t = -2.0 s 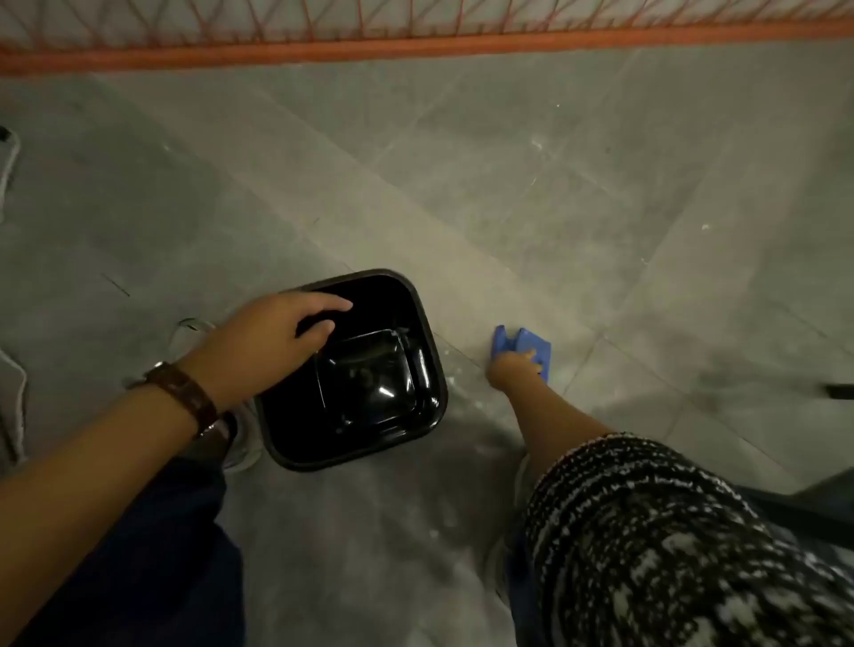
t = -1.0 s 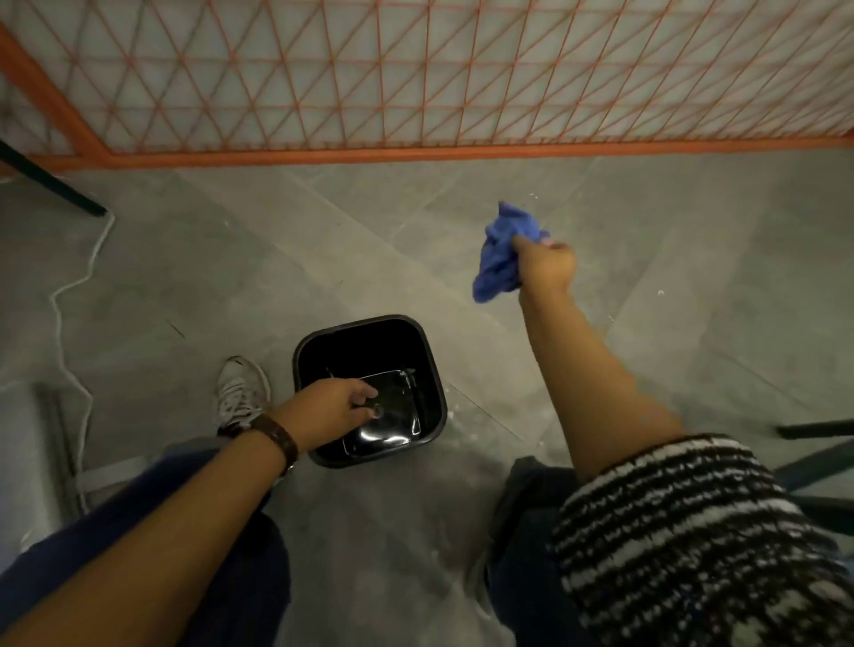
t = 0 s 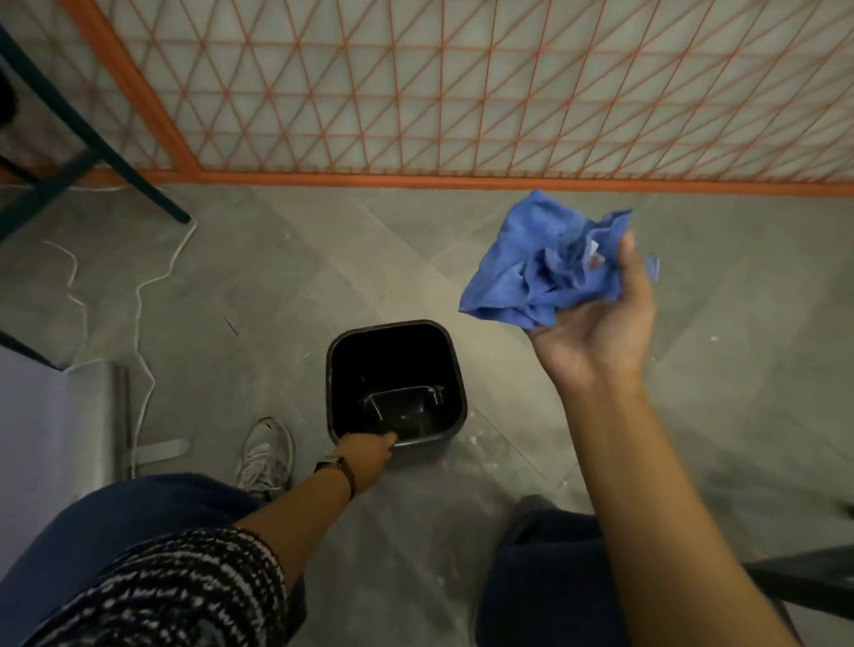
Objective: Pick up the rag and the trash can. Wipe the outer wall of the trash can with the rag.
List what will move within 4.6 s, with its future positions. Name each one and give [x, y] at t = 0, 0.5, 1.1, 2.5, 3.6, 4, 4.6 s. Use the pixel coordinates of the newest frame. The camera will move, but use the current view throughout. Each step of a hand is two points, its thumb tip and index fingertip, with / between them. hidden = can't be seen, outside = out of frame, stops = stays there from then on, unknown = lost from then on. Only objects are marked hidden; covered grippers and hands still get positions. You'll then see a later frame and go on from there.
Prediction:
blue rag: [550, 264] [559, 270] [456, 280] [449, 305] [434, 321] [443, 314] [415, 323]
black plastic trash can: [396, 384] [378, 331] [348, 259] [341, 248] [369, 248] [377, 252] [386, 254]
left hand: [383, 448]/[388, 436] [289, 280]/[295, 302] [215, 220]/[241, 236] [199, 204]/[226, 226] [249, 203]/[276, 244] [258, 209]/[279, 259] [270, 214]/[292, 256]
right hand: [603, 236]/[566, 239] [561, 280]/[564, 263] [434, 273]/[449, 235] [430, 334]/[430, 278] [420, 336]/[417, 293] [433, 325]/[424, 292] [404, 339]/[397, 304]

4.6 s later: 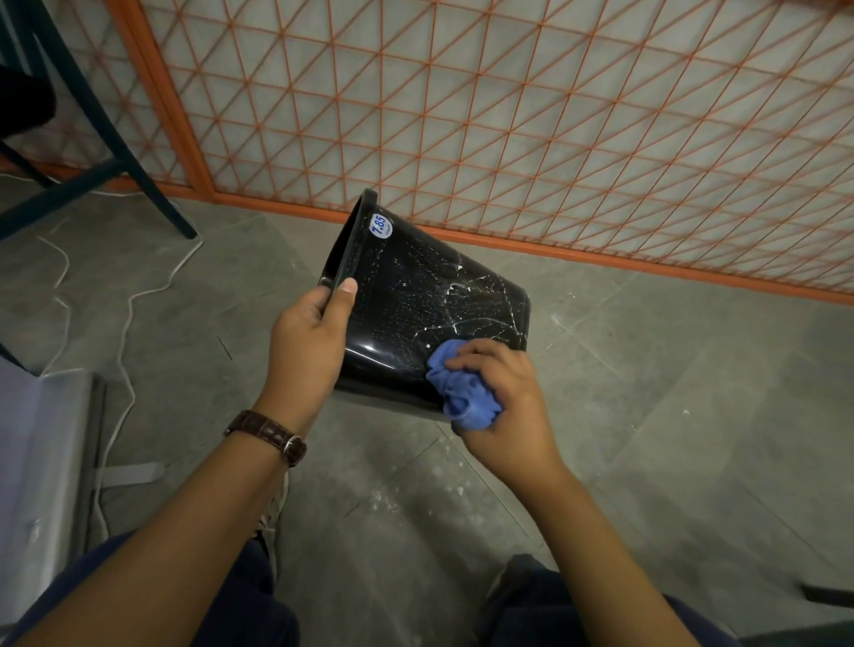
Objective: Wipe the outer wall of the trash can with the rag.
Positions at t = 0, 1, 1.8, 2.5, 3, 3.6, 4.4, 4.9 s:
blue rag: [462, 386] [459, 385] [467, 377] [453, 379] [424, 389] [418, 363] [444, 376] [508, 366]
black plastic trash can: [426, 312] [432, 316] [443, 326] [456, 328] [466, 331] [450, 343] [430, 333] [428, 316]
left hand: [346, 273]/[350, 309] [365, 281]/[370, 315] [377, 292]/[377, 324] [386, 299]/[375, 341] [382, 294]/[387, 327] [387, 309]/[410, 331] [361, 299]/[357, 316] [342, 276]/[343, 301]
right hand: [451, 400]/[445, 365] [448, 389]/[447, 365] [453, 381]/[454, 358] [437, 383]/[441, 353] [411, 406]/[411, 363] [398, 371]/[402, 330] [433, 384]/[428, 362] [498, 376]/[492, 349]

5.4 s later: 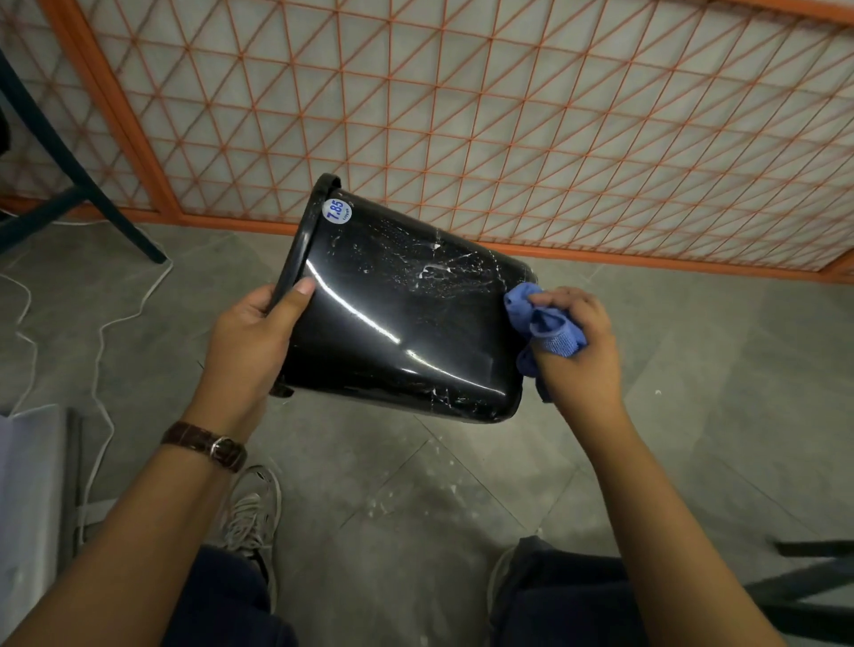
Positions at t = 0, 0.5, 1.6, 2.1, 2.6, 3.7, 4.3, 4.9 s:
blue rag: [543, 330] [533, 342] [501, 351] [501, 339] [484, 357] [479, 347] [467, 357] [449, 364]
black plastic trash can: [400, 307] [402, 328] [413, 336] [424, 334] [434, 348] [449, 352] [449, 370] [438, 377]
left hand: [307, 276]/[318, 287] [318, 288]/[328, 307] [336, 297]/[345, 313] [351, 303]/[362, 322] [367, 315]/[378, 331] [390, 331]/[399, 346] [400, 338]/[396, 358] [406, 345]/[398, 373]
right hand: [526, 330]/[528, 304] [522, 332]/[519, 311] [494, 370]/[486, 338] [487, 353]/[487, 320] [473, 362]/[471, 345] [463, 357]/[468, 328] [449, 365]/[456, 340] [433, 370]/[434, 342]

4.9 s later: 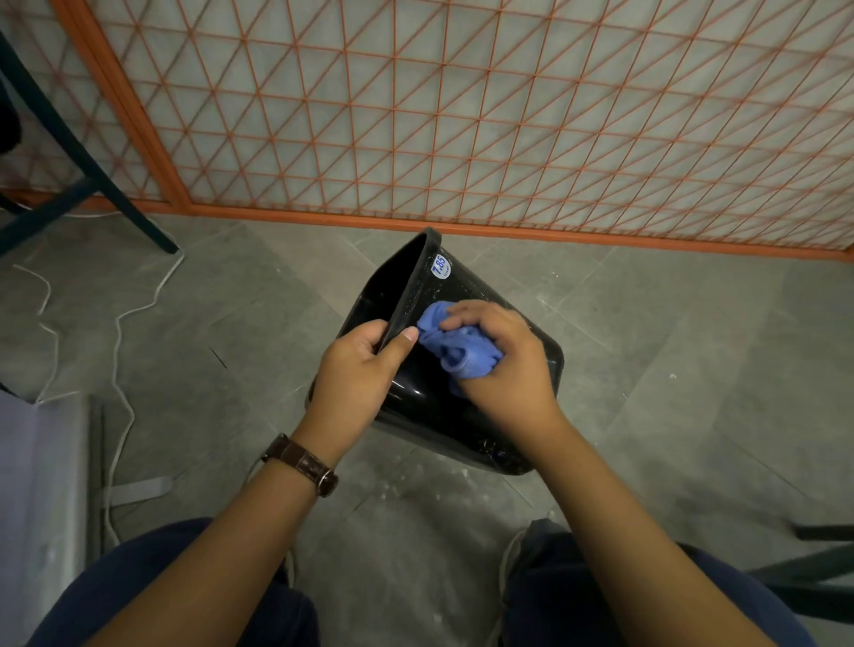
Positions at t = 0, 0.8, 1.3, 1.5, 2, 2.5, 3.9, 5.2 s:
blue rag: [458, 344] [438, 352] [499, 338] [498, 324] [561, 299] [548, 302] [517, 297] [582, 327]
black plastic trash can: [447, 358] [455, 350] [452, 334] [448, 322] [461, 327] [460, 336] [464, 371] [409, 306]
left hand: [415, 326]/[407, 354] [390, 310]/[398, 330] [377, 296]/[384, 323] [375, 293]/[374, 321] [385, 290]/[391, 317] [388, 299]/[396, 325] [439, 350]/[415, 387] [317, 266]/[329, 295]
right hand: [442, 351]/[442, 322] [434, 350]/[422, 339] [496, 341]/[485, 323] [480, 338]/[479, 303] [542, 302]/[567, 273] [542, 300]/[543, 270] [498, 297]/[510, 263] [577, 309]/[570, 310]

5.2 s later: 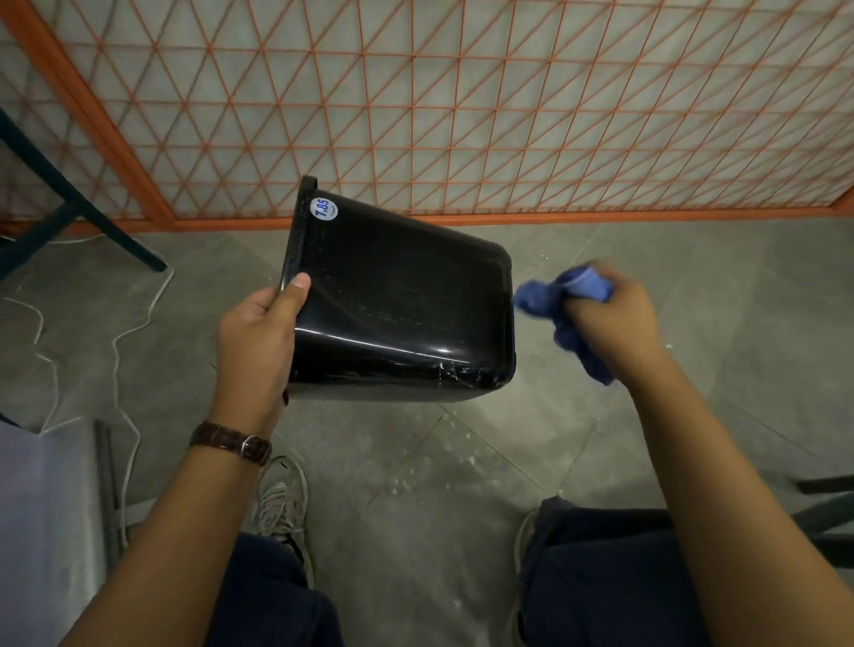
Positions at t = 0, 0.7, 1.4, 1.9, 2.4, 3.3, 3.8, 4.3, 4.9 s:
blue rag: [568, 307] [471, 291] [483, 284] [422, 306] [437, 378] [503, 318] [576, 296] [579, 294] [498, 317]
black plastic trash can: [396, 302] [415, 330] [373, 330] [356, 333] [435, 397] [401, 360] [461, 344] [408, 316] [372, 295]
left hand: [302, 271]/[317, 298] [379, 305]/[368, 347] [432, 361]/[409, 382] [417, 368]/[416, 380] [371, 288]/[403, 354] [443, 359]/[453, 374] [483, 420]/[468, 432] [319, 284]/[334, 320] [278, 260]/[299, 289]
right hand: [562, 290]/[555, 291] [478, 283]/[469, 270] [456, 272]/[481, 260] [388, 316]/[428, 297] [434, 374]/[445, 360] [471, 306]/[509, 310] [548, 291]/[569, 285] [587, 256]/[569, 260] [482, 315]/[480, 287]

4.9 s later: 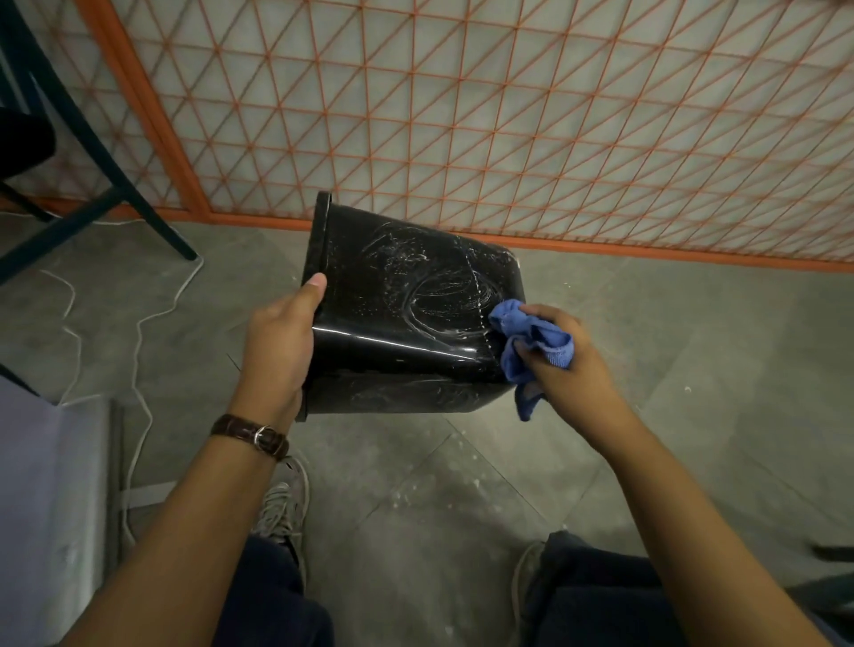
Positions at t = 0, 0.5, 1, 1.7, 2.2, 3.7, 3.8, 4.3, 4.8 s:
blue rag: [531, 344] [558, 348] [529, 351] [519, 364] [521, 376] [481, 374] [475, 387] [489, 365] [460, 390]
black plastic trash can: [411, 310] [422, 309] [424, 310] [431, 322] [432, 325] [439, 334] [437, 336] [453, 342] [456, 347]
left hand: [326, 267]/[340, 296] [328, 272]/[344, 297] [332, 272]/[345, 303] [353, 281]/[350, 307] [359, 288]/[358, 312] [384, 301]/[380, 357] [385, 307]/[362, 363] [395, 309]/[373, 364] [402, 313]/[382, 365]
right hand: [515, 340]/[516, 312] [544, 353]/[541, 325] [520, 368]/[508, 324] [512, 385]/[496, 341] [507, 388]/[493, 356] [471, 388]/[452, 353] [468, 396]/[446, 364] [471, 371]/[462, 340] [448, 403]/[435, 361]

